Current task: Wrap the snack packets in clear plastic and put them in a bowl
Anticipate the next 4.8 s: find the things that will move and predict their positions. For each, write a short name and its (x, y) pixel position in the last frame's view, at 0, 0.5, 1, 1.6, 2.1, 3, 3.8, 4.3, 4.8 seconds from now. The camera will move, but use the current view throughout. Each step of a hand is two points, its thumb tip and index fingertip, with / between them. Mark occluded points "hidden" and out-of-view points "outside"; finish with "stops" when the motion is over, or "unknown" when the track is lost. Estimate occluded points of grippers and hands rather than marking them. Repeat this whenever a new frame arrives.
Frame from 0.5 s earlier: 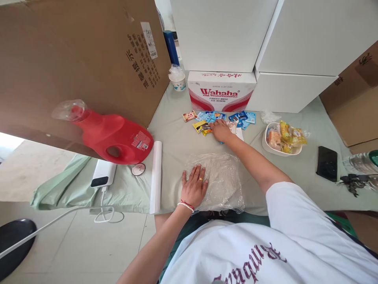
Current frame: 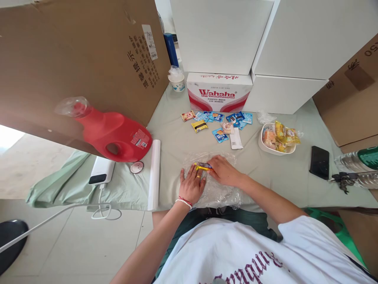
long yellow snack packet: (204, 166) (209, 170) (218, 167) (206, 175) (210, 177) stops
red and cream snack packet: (188, 116) (188, 116) (188, 116) (188, 116) (188, 116) (207, 170) (212, 172) stops
clear plastic wrap sheet: (215, 182) (213, 181) (216, 180) (211, 181) (215, 180) (214, 182) (211, 181) (209, 173) (212, 170)
left hand: (203, 178)/(203, 167) (203, 178)/(201, 165) (200, 179)/(199, 166) (197, 179)/(195, 165) (196, 178)/(195, 166) (196, 178)/(195, 166) (188, 201)/(198, 186) (184, 174)/(184, 178) (188, 181)/(194, 174)
right hand: (208, 169)/(207, 165) (214, 176)/(211, 167) (228, 169)/(222, 164) (209, 181)/(210, 168) (199, 127)/(197, 125) (206, 176)/(206, 161) (227, 201)/(221, 197) (227, 173)/(224, 173) (214, 156)/(213, 146)

